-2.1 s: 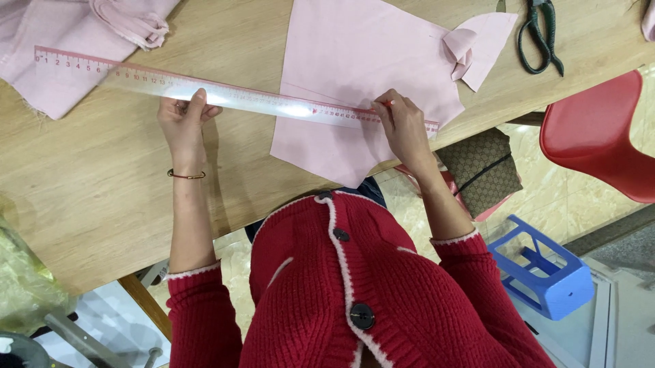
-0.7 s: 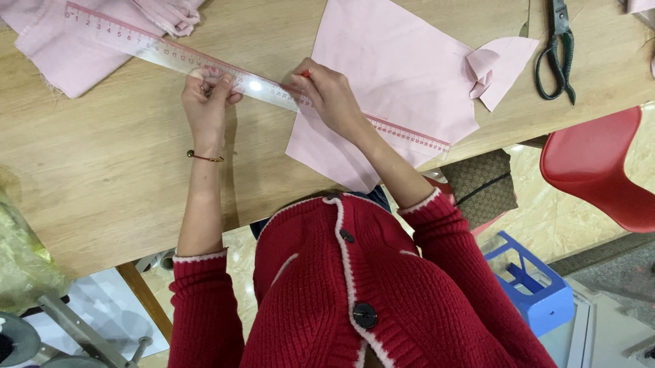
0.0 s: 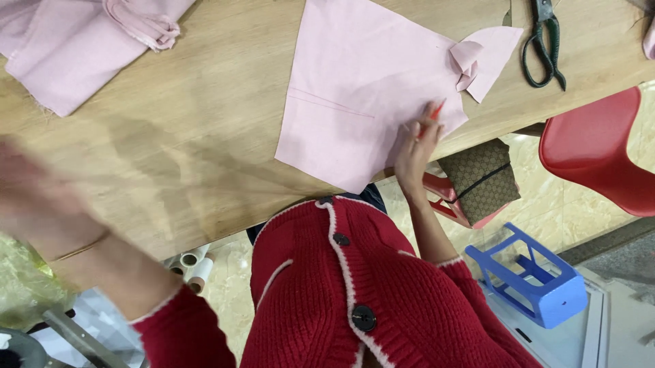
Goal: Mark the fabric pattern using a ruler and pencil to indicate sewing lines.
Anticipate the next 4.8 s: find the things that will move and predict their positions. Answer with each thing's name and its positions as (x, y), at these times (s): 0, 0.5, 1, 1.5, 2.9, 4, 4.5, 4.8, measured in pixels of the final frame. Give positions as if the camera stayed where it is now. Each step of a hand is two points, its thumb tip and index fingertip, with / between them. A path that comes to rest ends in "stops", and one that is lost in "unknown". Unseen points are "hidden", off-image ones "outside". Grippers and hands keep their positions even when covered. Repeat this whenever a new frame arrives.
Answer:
long clear ruler with red markings: (232, 106) (223, 111) (350, 113) (347, 115) (346, 118) (348, 122) (349, 120) (347, 127)
red marking pencil: (434, 113) (461, 12) (440, 115) (444, 87) (439, 86) (387, 118) (377, 126) hidden
pink bodice pattern piece: (368, 92) (383, 69) (389, 75) stops
right hand: (416, 120)/(422, 108) (448, 23)/(445, 16) (475, 121)/(445, 101) (454, 86)/(445, 87) (444, 83)/(434, 85) (384, 112)/(384, 117) (367, 129)/(370, 128) (354, 142)/(358, 140)

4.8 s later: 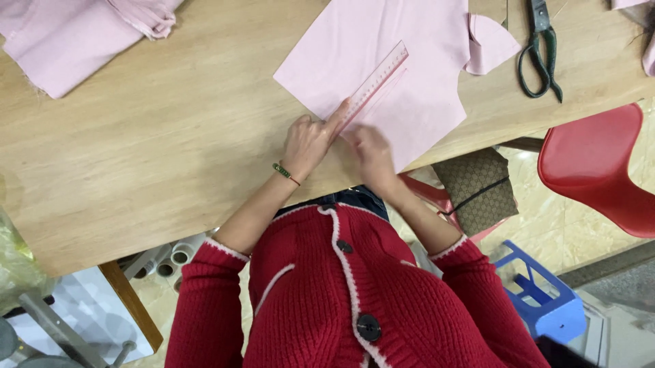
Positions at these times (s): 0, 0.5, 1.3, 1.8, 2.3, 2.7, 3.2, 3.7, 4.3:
long clear ruler with red markings: (338, 121) (198, 104) (181, 127) (181, 127) (181, 127) (181, 127) (181, 127) (181, 127) (191, 153)
red marking pencil: hidden hidden hidden outside outside (481, 61) (457, 103) (443, 53) (428, 55)
pink bodice pattern piece: (379, 70) (379, 70) (371, 72) (367, 71) (348, 51) (342, 35) (356, 96) (341, 79) (330, 91)
left hand: (343, 122)/(351, 102) (213, 55)/(220, 29) (299, 62)/(287, 48) (293, 52)/(281, 46) (280, 4)/outside (319, 151)/(330, 135) (352, 150)/(338, 121) (311, 91)/(300, 63) (191, 173)/(176, 196)
right hand: (343, 134)/(347, 134) (442, 116)/(432, 108) (423, 40)/(438, 17) outside outside (478, 61)/(471, 52) (447, 131)/(436, 97) (416, 70)/(445, 30) (409, 64)/(421, 46)

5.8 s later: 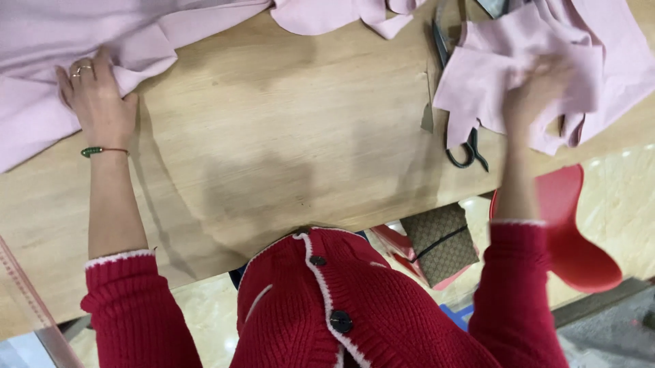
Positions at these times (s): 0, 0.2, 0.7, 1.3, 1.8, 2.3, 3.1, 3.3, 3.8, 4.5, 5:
red marking pencil: hidden hidden (332, 55) (352, 160) (386, 81) (406, 63) (345, 164) (347, 150) (348, 152) (348, 156) (337, 153)
large pink fabric sheet: (87, 51) (114, 75) (143, 89) (154, 120) (160, 129) (141, 124) (142, 130) (140, 133) (163, 73) (133, 133) (126, 137)
left hand: (130, 98)/(102, 51) (95, 129)/(100, 118) (121, 183)/(93, 162) (109, 217)/(51, 224) (120, 146)/(91, 124) (64, 135)/(8, 112) (164, 229)/(147, 199) (106, 256)/(89, 237) unknown
right hand: (509, 73)/(546, 53) (425, 82)/(437, 68) (324, 53)/(323, 28) (328, 154)/(336, 140) (371, 70)/(392, 63) (398, 68)/(399, 69) (337, 150)/(333, 144) (348, 142)/(340, 134) outside (353, 146)/(341, 145) (325, 158)/(324, 133)

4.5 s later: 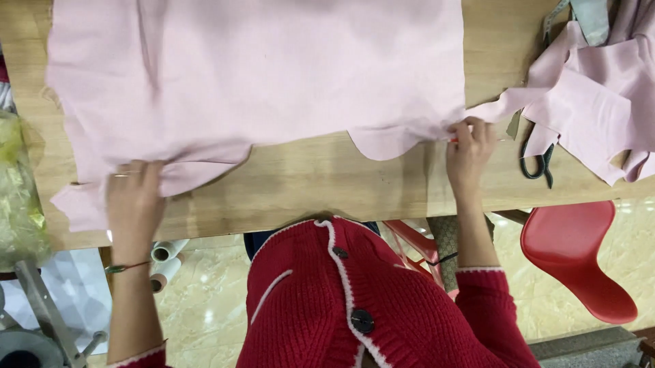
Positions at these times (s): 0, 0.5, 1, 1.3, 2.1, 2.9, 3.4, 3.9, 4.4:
red marking pencil: (454, 141) (444, 137) (441, 156) (478, 41) (438, 56) (509, 131) (509, 185) (446, 156) (393, 142)
large pink fabric sheet: (261, 77) (253, 79) (255, 98) (254, 103) (256, 102) (264, 101) (265, 106) (260, 116) (248, 120)
left hand: (164, 196)/(156, 166) (234, 131)/(224, 101) (221, 168)/(189, 140) (219, 162)/(186, 134) (243, 88)/(219, 57) (241, 84)/(219, 55) (239, 84)/(218, 57) (238, 132)/(213, 105) (75, 245)/(33, 249)
right hand: (461, 133)/(452, 129) (429, 139)/(437, 115) (429, 154)/(430, 140) (462, 36)/(471, 28) (437, 50)/(440, 29) (505, 128)/(513, 124) (504, 182)/(511, 181) (432, 151)/(442, 139) (377, 141)/(384, 126)

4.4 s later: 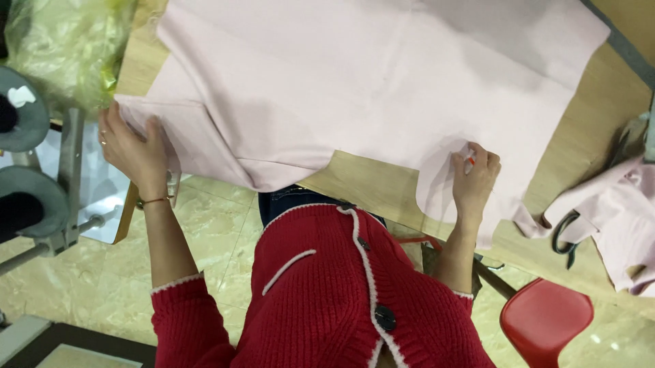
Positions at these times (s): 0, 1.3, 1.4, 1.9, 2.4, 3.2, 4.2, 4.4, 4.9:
red marking pencil: (471, 162) (483, 174) (499, 183) (541, 229) (558, 162) (528, 133) (541, 125) (465, 159) (478, 205)
large pink fabric sheet: (358, 82) (366, 86) (366, 86) (402, 88) (379, 60) (332, 72) (363, 75) (373, 68) (330, 67)
left hand: (149, 119)/(114, 103) (164, 187)/(162, 191) (168, 183)/(158, 184) (475, 201)/(486, 169) (469, 218)/(490, 197) (412, 175)/(407, 147) (401, 177)/(394, 147) (401, 185)/(398, 161) (403, 189)/(409, 163)
right hand: (457, 155)/(469, 145) (470, 170)/(483, 156) (486, 177)/(501, 164) (526, 224)/(550, 214) (547, 154)/(571, 138) (510, 138)/(517, 122) (526, 119)/(541, 105) (453, 157)/(461, 142) (467, 198)/(487, 187)

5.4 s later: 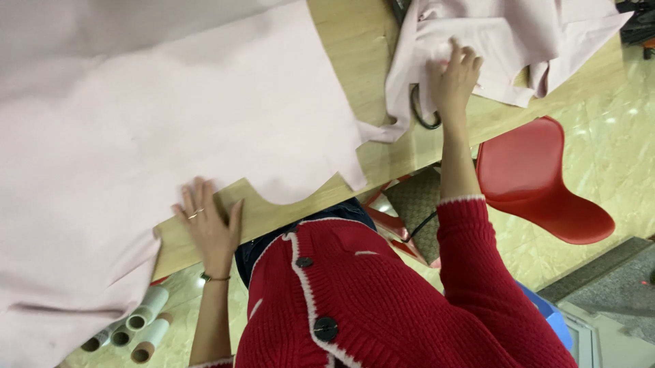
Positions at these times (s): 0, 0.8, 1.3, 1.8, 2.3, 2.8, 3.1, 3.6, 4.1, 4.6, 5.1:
red marking pencil: (446, 64) (643, 49) (470, 29) (491, 13) outside (376, 155) (317, 190) (364, 135) (353, 138) (343, 140) (344, 136)
pink bodice pattern piece: (486, 49) (596, 20) (558, 24) (551, 18) (491, 42) stops
pile of pink fabric scraps: (573, 31) (545, 9) outside outside outside (461, 25) stops
clear triangular set square: hidden hidden hidden hidden outside (322, 71) (219, 144) (237, 109) (270, 111) (292, 105) (292, 105)
left hand: (241, 201)/(208, 181) (239, 197)/(208, 179) (238, 197)/(206, 178) (237, 200)/(206, 180) (236, 201)/(204, 181) (225, 189)/(216, 168) (135, 162)/(167, 134) (250, 151)/(246, 133) (248, 165)/(210, 123) (281, 160)/(245, 122) (269, 165)/(248, 122)
right hand: (437, 59)/(454, 38) (647, 35)/(647, 28) (462, 31)/(466, 18) (493, 7)/outside outside (364, 126)/(366, 130) (296, 161)/(304, 166) (358, 135)/(357, 119) (344, 139)/(347, 124) (331, 138)/(336, 117) (331, 137)/(337, 112)

